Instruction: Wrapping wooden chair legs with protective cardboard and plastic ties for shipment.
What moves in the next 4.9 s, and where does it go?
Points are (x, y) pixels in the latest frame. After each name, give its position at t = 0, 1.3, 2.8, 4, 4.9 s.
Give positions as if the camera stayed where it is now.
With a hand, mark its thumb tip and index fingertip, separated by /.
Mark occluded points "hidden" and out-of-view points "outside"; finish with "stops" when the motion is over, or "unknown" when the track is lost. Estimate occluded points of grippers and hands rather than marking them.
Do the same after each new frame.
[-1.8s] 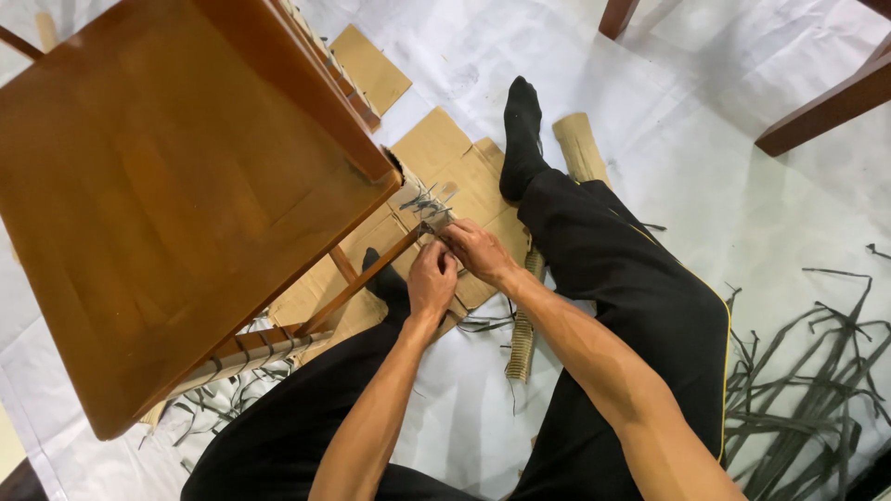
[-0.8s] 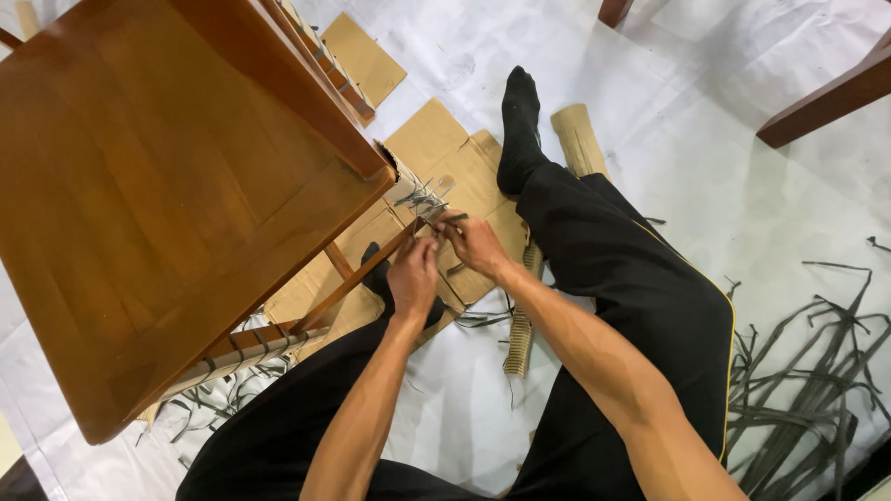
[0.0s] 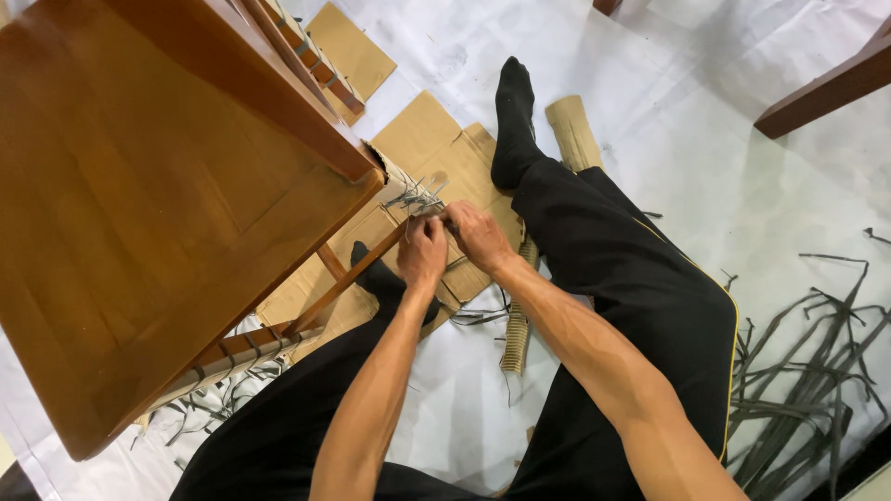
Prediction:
left hand: (437, 217)/(437, 228) (424, 243)/(418, 243) (438, 210)/(434, 214) (433, 217)/(426, 222) (443, 223)/(437, 221)
right hand: (448, 227)/(447, 222) (456, 173)/(457, 186) (450, 209)/(449, 215) (443, 216)/(440, 220) (441, 215)/(441, 220)

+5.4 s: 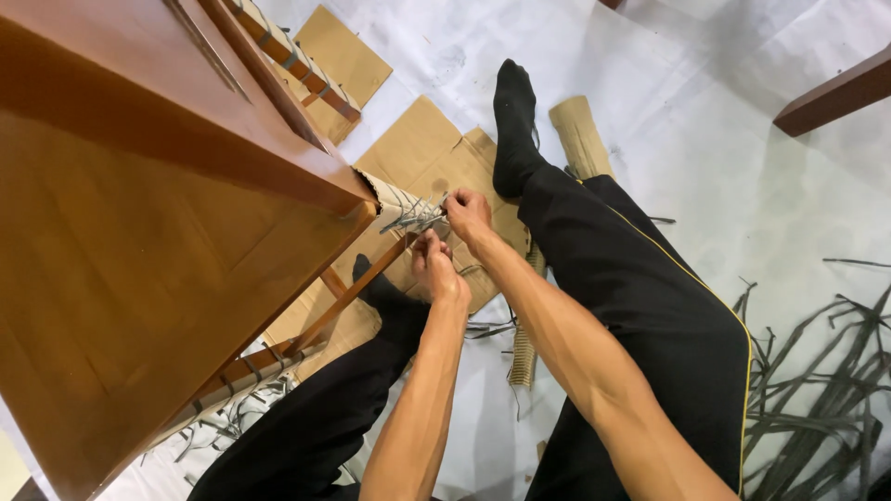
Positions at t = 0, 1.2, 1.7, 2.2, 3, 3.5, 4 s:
gray plastic tie: (436, 221) (484, 254) (482, 225) (447, 237) (451, 246) (450, 238) (438, 242)
left hand: (429, 228)/(430, 233) (438, 335)/(434, 327) (425, 303)/(422, 295) (428, 257)/(426, 262) (449, 256)/(434, 264) (412, 274)/(418, 265) (431, 271)/(429, 267)
right hand: (445, 200)/(444, 203) (489, 267)/(488, 262) (488, 238)/(485, 236) (452, 224)/(451, 220) (440, 223)/(431, 227) (463, 222)/(463, 225) (460, 253)/(460, 249)

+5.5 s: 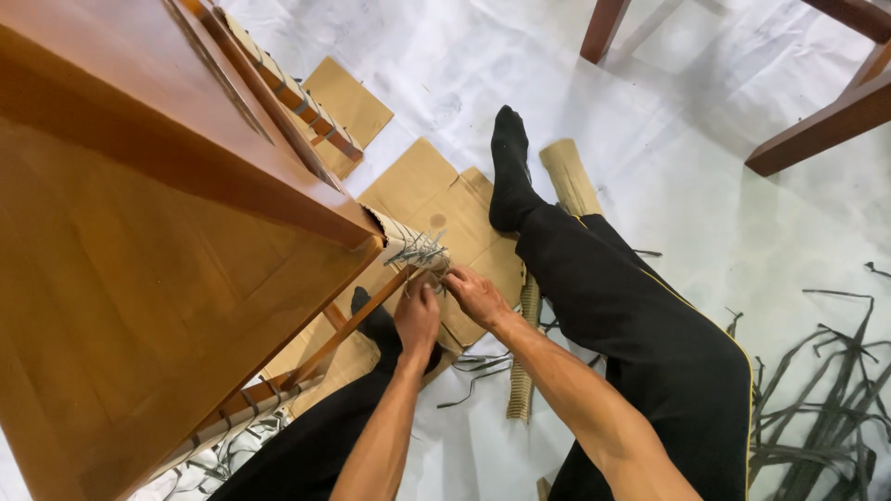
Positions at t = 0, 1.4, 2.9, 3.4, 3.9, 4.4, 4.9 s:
gray plastic tie: (437, 277) (449, 258) (449, 260) (450, 271) (453, 265) (450, 260) (446, 260)
left hand: (427, 286)/(434, 279) (431, 287)/(434, 282) (446, 265)/(445, 268) (445, 267)/(447, 269) (445, 270)/(450, 278) stops
right hand: (447, 287)/(447, 285) (470, 236)/(461, 248) (455, 254)/(454, 258) (455, 277)/(451, 283) (454, 271)/(455, 271) (453, 259)/(451, 269) (449, 262)/(449, 270)

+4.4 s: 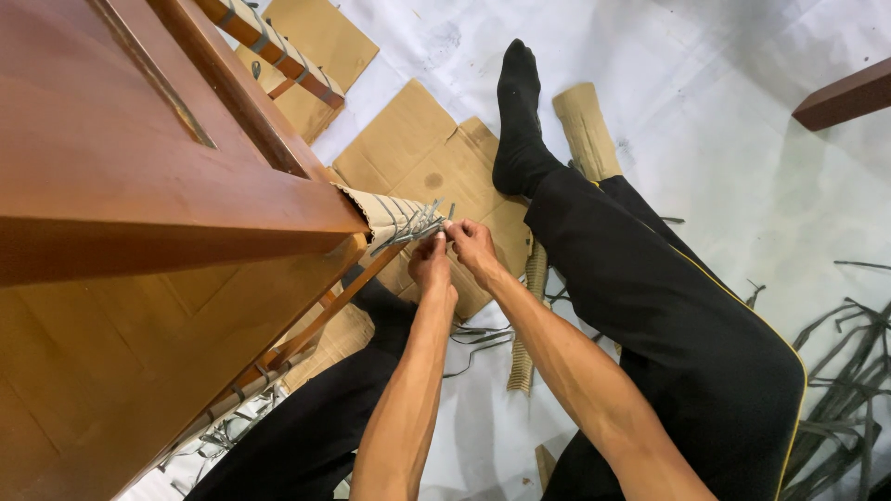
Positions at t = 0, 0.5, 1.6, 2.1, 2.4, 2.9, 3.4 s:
gray plastic tie: (445, 224) (441, 225) (425, 230) stops
left hand: (442, 232)/(438, 229) (446, 237)/(437, 230) (394, 395)/(386, 376) outside outside outside outside
right hand: (448, 223)/(447, 232) (444, 226)/(445, 234) (475, 204)/(474, 200) (586, 297)/(614, 278) (560, 236)/(581, 228) outside outside

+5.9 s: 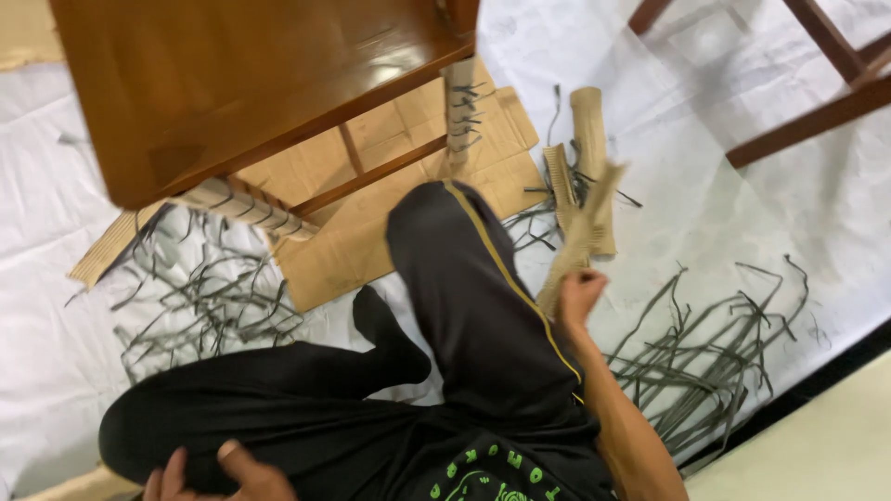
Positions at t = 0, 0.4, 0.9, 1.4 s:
narrow corrugated cardboard strip: (579, 239) (687, 209) (376, 324) (345, 297)
left hand: (234, 447)/(186, 453) (430, 381)/(409, 345) (387, 402)/(378, 365) (335, 344)/(342, 309)
right hand: (575, 273)/(583, 273) (679, 273)/(662, 259) (432, 351)/(430, 348) (450, 277)/(435, 241)

